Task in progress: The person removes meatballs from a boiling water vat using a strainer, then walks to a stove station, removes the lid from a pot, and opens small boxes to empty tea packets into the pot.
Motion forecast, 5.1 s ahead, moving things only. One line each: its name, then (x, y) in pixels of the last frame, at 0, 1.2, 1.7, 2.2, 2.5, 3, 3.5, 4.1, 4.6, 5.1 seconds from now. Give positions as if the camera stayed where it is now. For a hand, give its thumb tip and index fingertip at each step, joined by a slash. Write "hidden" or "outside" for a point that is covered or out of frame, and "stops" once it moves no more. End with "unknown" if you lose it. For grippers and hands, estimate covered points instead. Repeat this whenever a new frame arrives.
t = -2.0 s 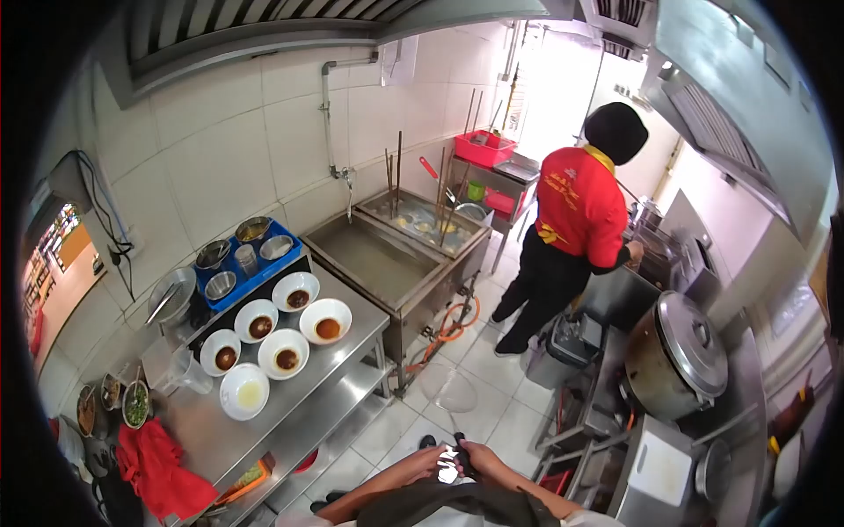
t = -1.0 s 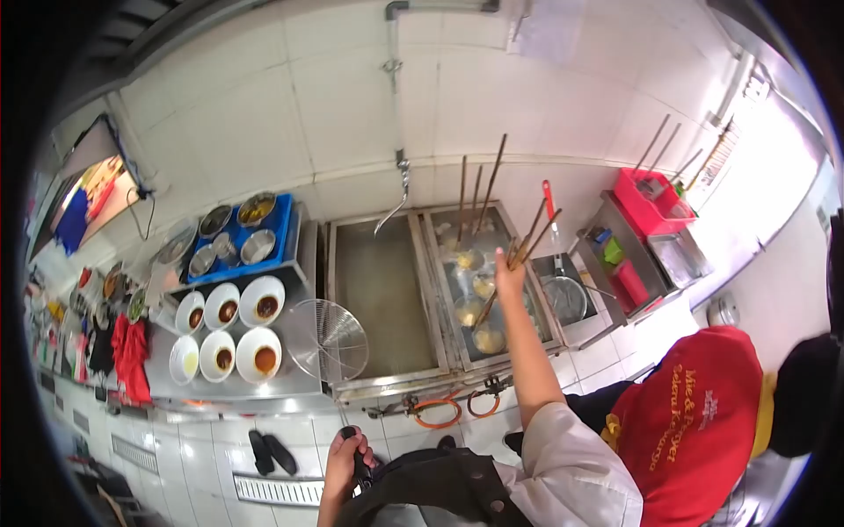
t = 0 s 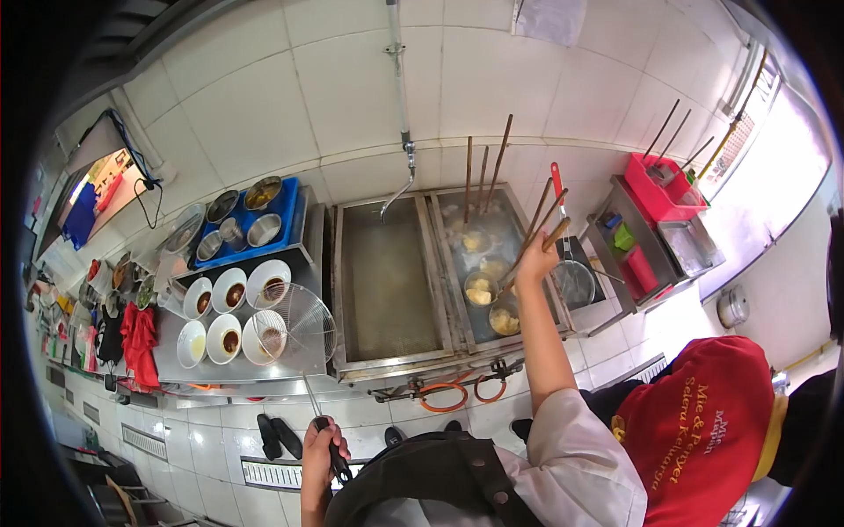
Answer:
wire skimmer strainer with black handle: (291, 329) hidden (286, 335) (291, 343) (301, 344) (315, 331) (407, 272) (585, 273) (522, 302) (510, 310)
noodle basket with wooden handle: (505, 319) (486, 317) (483, 326) (488, 322) (490, 322) (487, 324) stops
right hand: (542, 229)/(534, 238) (523, 193)/(522, 214) (565, 193)/(585, 192) (560, 169)/(558, 185) (562, 156)/(563, 174) (551, 182)/(551, 193) (457, 433)/(445, 400) (582, 412)/(589, 397) (565, 385)/(572, 366) (570, 336)/(569, 332)

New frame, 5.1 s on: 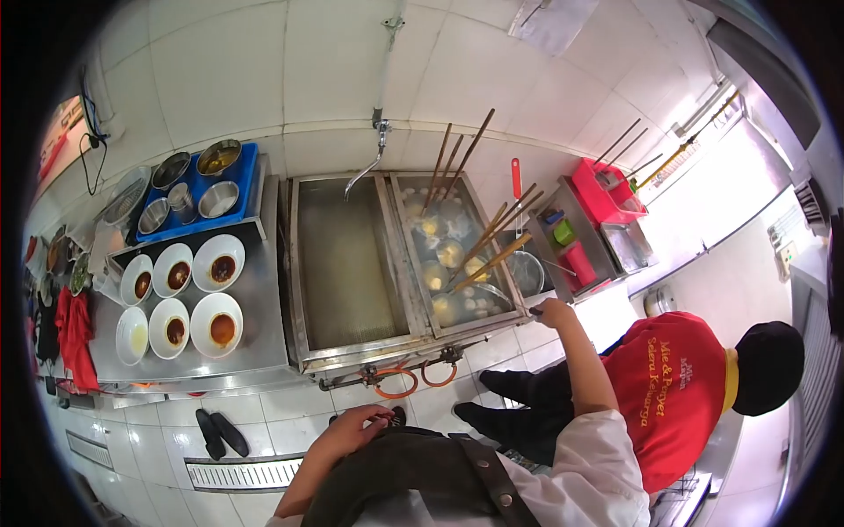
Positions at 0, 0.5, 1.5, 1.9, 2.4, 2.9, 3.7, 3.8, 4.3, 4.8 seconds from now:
wire skimmer strainer with black handle: (483, 292) (485, 294) (497, 285) (497, 289) (498, 290) (503, 296) (514, 320) (507, 313) (496, 411) (552, 497)
left hand: (386, 423)/(390, 415) (397, 415)/(401, 409) (407, 403)/(411, 397) (401, 407)/(403, 401) (403, 411)/(407, 404) (412, 419)/(414, 413) (412, 428)/(407, 428) (419, 426)/(414, 430) (438, 457)/(435, 452) outside
right hand: (541, 317)/(538, 314) (539, 303)/(541, 308) (566, 300)/(569, 297) (569, 307)/(573, 307) (563, 314)/(560, 318) (541, 347)/(543, 337) (464, 392)/(462, 395) (453, 397)/(450, 397) (418, 451)/(407, 447) outside

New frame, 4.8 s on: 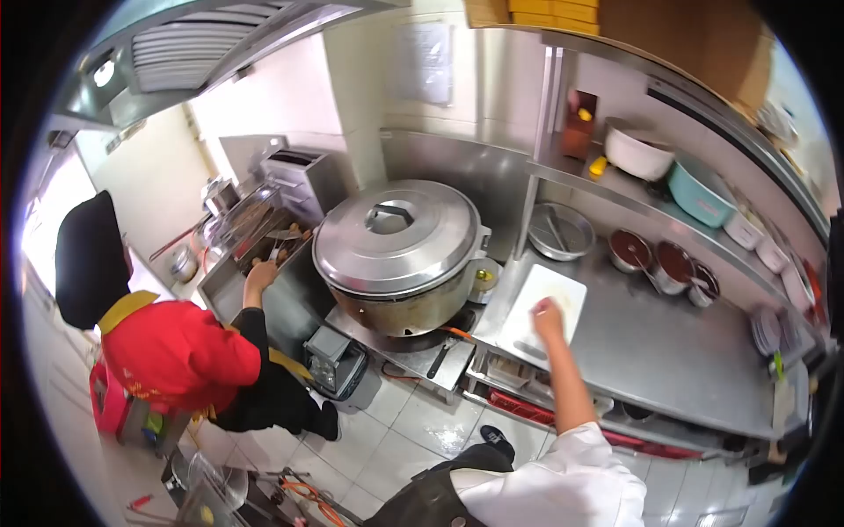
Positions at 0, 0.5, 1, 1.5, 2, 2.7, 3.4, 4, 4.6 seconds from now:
wire skimmer strainer with black handle: (218, 485) (269, 455) (240, 501) outside outside outside outside outside outside
metal tongs: (558, 232) (556, 231) (500, 279) (357, 390) (213, 526) (206, 526) (208, 525) outside (201, 525)
left hand: (297, 515)/(305, 518) (362, 472)/(367, 479) unknown
right hand: (548, 297)/(551, 297) (569, 242)/(578, 239) unknown

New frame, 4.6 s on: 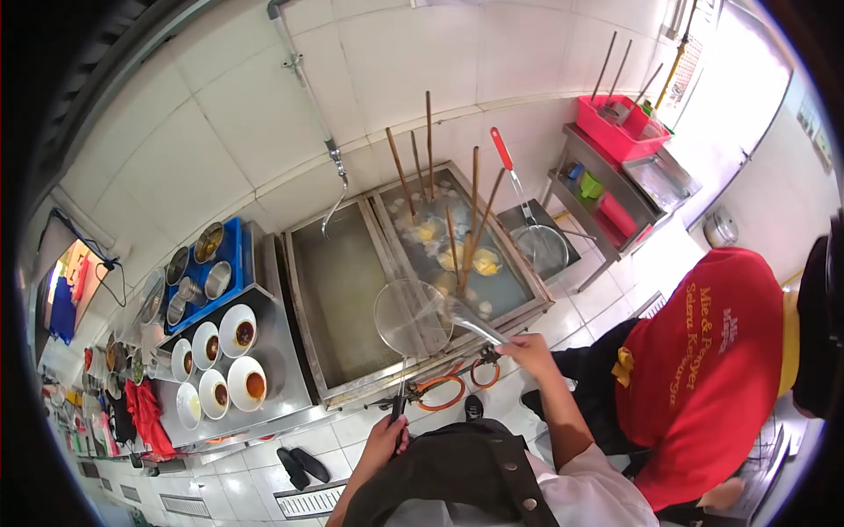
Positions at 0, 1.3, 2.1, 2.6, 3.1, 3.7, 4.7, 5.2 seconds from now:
wire skimmer strainer with black handle: (413, 319) (405, 320) (361, 321) (395, 316) (385, 309) (374, 309) (389, 314) (387, 310)
metal tongs: (475, 325) (467, 318) (451, 323) (464, 317) (486, 324) (457, 311) (494, 305) (487, 293)
left hand: (401, 418)/(405, 427) (387, 415)/(390, 423) (352, 415)/(356, 423) (378, 404)/(380, 413) (368, 401)/(370, 410) (364, 404)/(367, 412) (373, 405)/(375, 413) (385, 401)/(389, 410)
right hand: (496, 350)/(502, 348) (494, 334)/(505, 316) (467, 320)/(469, 319) (487, 337)/(500, 326) (504, 343)/(515, 338) (478, 326)/(479, 319) (519, 316)/(524, 309) (516, 301)/(516, 299)

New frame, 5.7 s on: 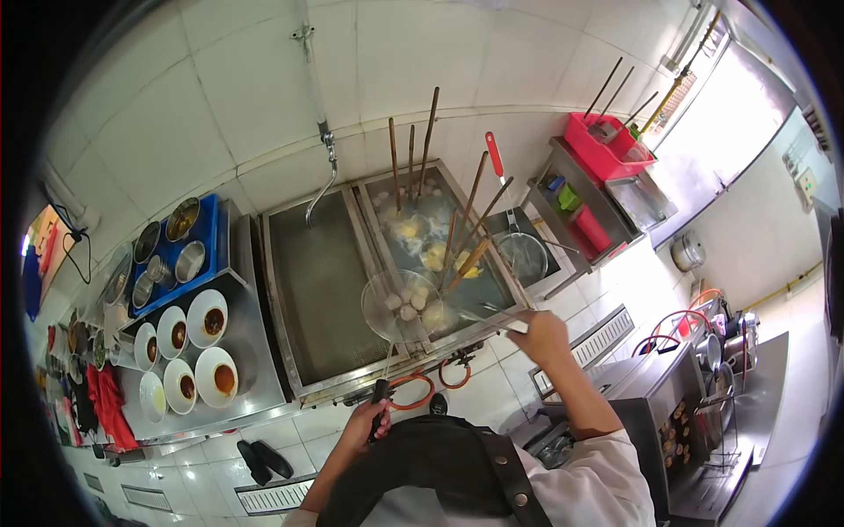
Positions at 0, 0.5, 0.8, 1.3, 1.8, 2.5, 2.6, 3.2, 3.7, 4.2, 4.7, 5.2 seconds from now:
wire skimmer strainer with black handle: (401, 307) (381, 308) (382, 314) (410, 312) (410, 310) (421, 334) (416, 345) (431, 350) (508, 302) (517, 288) (499, 292) (491, 293)
metal tongs: (491, 320) (447, 323) (472, 319) (507, 311) (478, 303) (484, 312) (488, 313) (484, 312) (529, 289) (586, 218) (473, 208) (467, 212)
left hand: (383, 401)/(384, 411) (377, 407)/(381, 415) (378, 410)/(381, 417) (392, 409)/(393, 417) (406, 409)/(408, 416) (419, 439)/(421, 445) (417, 450)/(419, 456) (447, 453)/(448, 460) (520, 401)/(523, 404) (523, 381)/(524, 388) (519, 385)/(517, 385) (520, 381)/(519, 377)
right hand: (507, 336)/(516, 323) (462, 328)/(469, 310) (498, 329)/(509, 318) (518, 329)/(531, 318) (497, 306)/(504, 290) (501, 310)/(503, 290) (504, 311)/(506, 291) (502, 300)/(502, 295) (552, 285)/(551, 272) (604, 234)/(606, 231) (481, 206)/(481, 204) (481, 205)/(482, 206)

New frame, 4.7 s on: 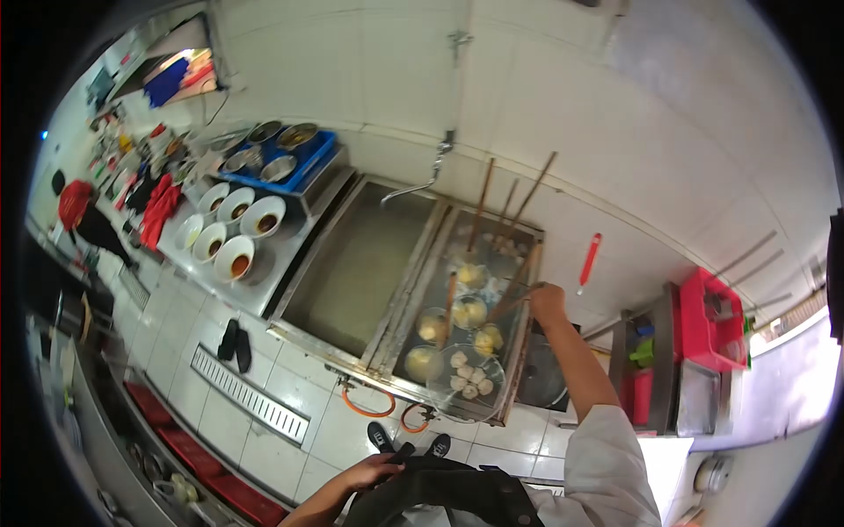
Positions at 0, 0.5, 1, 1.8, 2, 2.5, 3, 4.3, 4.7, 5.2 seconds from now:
wire skimmer strainer with black handle: (467, 383) (457, 378) (462, 380) (460, 385) (460, 382) (459, 385) (461, 382) (451, 387) (439, 385) (431, 382)
metal tongs: (521, 294) (513, 293) (507, 305) (536, 301) (528, 302) (517, 305) (504, 374) hidden (447, 273) (439, 286)
left hand: (401, 467)/(405, 466) (402, 465)/(409, 463) (403, 470)/(407, 472) (401, 474)/(404, 475) (403, 477)/(408, 476) (403, 476)/(407, 475) (406, 470)/(403, 475) (390, 474)/(392, 476) stops
right hand: (530, 297)/(532, 296) (531, 297)/(531, 298) (527, 300)/(527, 303) (550, 311)/(560, 302) (545, 309)/(552, 302) (535, 312)/(538, 309) (523, 391)/(535, 377) (460, 288)/(466, 288) (466, 277)/(468, 277) (458, 281)/(460, 279)

